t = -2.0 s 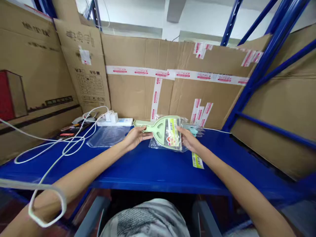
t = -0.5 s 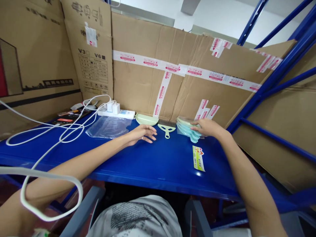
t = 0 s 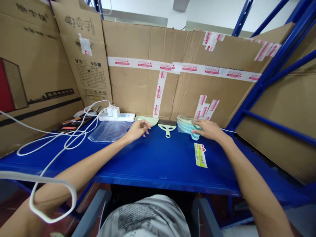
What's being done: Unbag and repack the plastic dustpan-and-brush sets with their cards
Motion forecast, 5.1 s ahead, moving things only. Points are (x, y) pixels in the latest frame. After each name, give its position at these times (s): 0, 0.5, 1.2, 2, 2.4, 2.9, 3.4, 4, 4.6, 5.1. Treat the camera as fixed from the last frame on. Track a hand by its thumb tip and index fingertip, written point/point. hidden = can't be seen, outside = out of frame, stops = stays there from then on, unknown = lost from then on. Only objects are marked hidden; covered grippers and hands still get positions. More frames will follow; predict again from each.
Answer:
green plastic dustpan: (148, 121) (148, 121) (148, 121) (148, 124) (149, 127) (163, 143) (168, 148) (170, 149) stops
small green brush with grey bristles: (167, 127) (167, 127) (167, 127) (167, 127) (174, 127) (177, 135) (167, 135) (170, 135) (167, 147) (168, 147)
left hand: (148, 129)/(150, 128) (143, 130)/(144, 131) (146, 131)/(144, 131) (145, 132)/(142, 132) (138, 133)/(141, 126) (145, 144)/(155, 132) (146, 146)/(156, 135) (150, 149)/(158, 132) (157, 138)/(156, 142) (158, 141)/(156, 145)
right hand: (192, 130)/(191, 123) (193, 131)/(190, 123) (194, 140)/(187, 120) (174, 143)/(165, 144) (188, 122)/(185, 120) (189, 118)/(189, 119) (169, 138)/(170, 120) (166, 153)/(168, 122) (167, 161)/(161, 140) (167, 159)/(160, 140)

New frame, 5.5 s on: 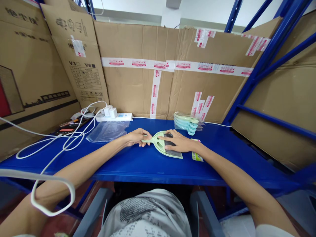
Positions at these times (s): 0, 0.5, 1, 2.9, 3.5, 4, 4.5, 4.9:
green plastic dustpan: (167, 144) (158, 138) (156, 137) (153, 136) (153, 136) (155, 136) (160, 134) (165, 137)
small green brush with grey bristles: (165, 143) (157, 137) (157, 137) (152, 136) (152, 136) (152, 135) (157, 133) (162, 137)
yellow-green printed product card: (197, 152) (197, 152) (196, 151) (162, 137) (161, 136) (160, 136) (164, 132) (168, 135)
left hand: (155, 139)/(152, 141) (146, 132)/(146, 134) (157, 147)/(158, 147) unknown
right hand: (164, 148)/(158, 137) (177, 138)/(176, 135) (194, 158)/(188, 147) (164, 136)/(161, 128) (160, 142)/(158, 132) (162, 135)/(160, 128) (170, 128)/(168, 129) (171, 125)/(167, 126)

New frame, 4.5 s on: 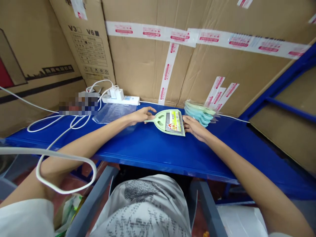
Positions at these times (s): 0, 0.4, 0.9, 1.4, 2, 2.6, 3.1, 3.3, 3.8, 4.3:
green plastic dustpan: (169, 122) (174, 127) (175, 125) (181, 118) (190, 117) (182, 133) (168, 151) (169, 132) (179, 117) (177, 118)
small green brush with grey bristles: (166, 122) (171, 126) (171, 124) (178, 117) (186, 117) (177, 133) (164, 150) (165, 132) (175, 116) (173, 117)
yellow-green printed product card: (174, 121) (179, 125) (179, 124) (187, 118) (195, 117) (188, 128) (177, 146) (176, 131) (187, 117) (184, 118)
clear plastic bag: (113, 113) (113, 113) (113, 113) (130, 125) (156, 142) (159, 156) (155, 159) (158, 139) (175, 117) (173, 119)
right hand: (181, 118)/(179, 118) (183, 115)/(178, 115) (178, 120)/(177, 117) (186, 114)/(186, 110) (193, 112)/(192, 108) (184, 124)/(179, 119) (169, 137)/(165, 131) (174, 127)/(171, 121) (188, 113)/(187, 108) (185, 114)/(185, 107)

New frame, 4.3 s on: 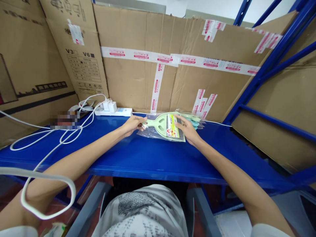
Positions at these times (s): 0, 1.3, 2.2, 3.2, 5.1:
green plastic dustpan: (167, 126) (163, 125) (162, 123) (162, 129) (194, 109)
small green brush with grey bristles: (163, 125) (160, 124) (158, 123) (157, 128) (195, 109)
yellow-green printed product card: (172, 126) (168, 126) (168, 126) (167, 133) (195, 105)
clear plastic bag: (161, 127) (157, 125) (163, 125) (162, 130) (193, 109)
left hand: (150, 118)/(147, 123) (146, 114)/(144, 119) (140, 113)/(140, 116) (142, 114)/(143, 118) (141, 114)/(145, 117)
right hand: (174, 122)/(173, 116) (177, 120)/(175, 121) (179, 119)/(184, 114) (168, 138)/(165, 122) (195, 102)/(191, 103)

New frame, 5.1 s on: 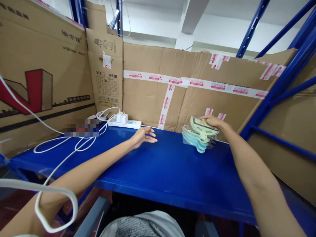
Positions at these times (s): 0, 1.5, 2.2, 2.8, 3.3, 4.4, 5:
green plastic dustpan: (202, 128) (190, 135) stops
clear plastic bag: (201, 127) (190, 135) stops
left hand: (150, 128)/(153, 131) (149, 130)/(152, 132) (152, 155)/(160, 158) (152, 152)/(157, 158) (155, 143)/(154, 145) (157, 145)/(153, 147) (157, 145)/(153, 147)
right hand: (202, 120)/(198, 120) (192, 140)/(201, 129) (193, 137)/(193, 125) (181, 151)/(176, 150) (178, 153)/(174, 153) (174, 184)/(166, 195) (174, 169)/(175, 171)

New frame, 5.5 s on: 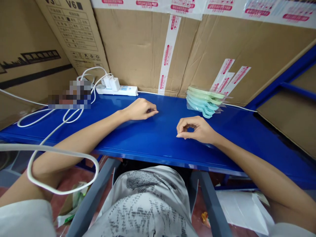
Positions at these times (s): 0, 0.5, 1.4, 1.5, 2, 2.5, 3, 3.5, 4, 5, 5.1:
bagged green dustpan-and-brush set: (204, 97) (204, 97) (204, 97) (204, 97) (204, 97) (204, 97) (204, 97) (204, 97) (204, 97) (207, 87) (194, 100)
green plastic dustpan: (204, 93) (204, 93) (204, 93) (204, 93) (204, 93) (204, 93) (204, 93) (204, 93) (204, 93) (208, 77) (195, 88)
small green brush with grey bristles: hidden hidden hidden hidden hidden hidden hidden hidden hidden (209, 75) (198, 82)
yellow-green printed product card: hidden hidden hidden hidden hidden hidden hidden hidden hidden (188, 79) (178, 85)
clear plastic bag: (205, 93) (205, 93) (205, 93) (205, 93) (205, 93) (205, 93) (205, 93) (205, 93) (205, 93) (208, 70) (195, 83)
left hand: (158, 112)/(155, 115) (159, 128)/(157, 130) (162, 117)/(159, 116) (162, 117)/(159, 116) (163, 119)/(160, 118) (163, 119)/(160, 118) (163, 119)/(160, 118) (163, 119)/(160, 117) (162, 117)/(159, 116) (157, 104)/(156, 93) (155, 100)/(152, 81)
right hand: (177, 136)/(181, 135) (178, 128)/(179, 127) (189, 131)/(189, 130) (189, 132)/(189, 131) (187, 134)/(188, 132) (185, 138)/(186, 137) (185, 130)/(183, 129) (195, 109)/(195, 117) (209, 100)/(216, 95) (235, 85)/(247, 84) (226, 91)/(236, 89)

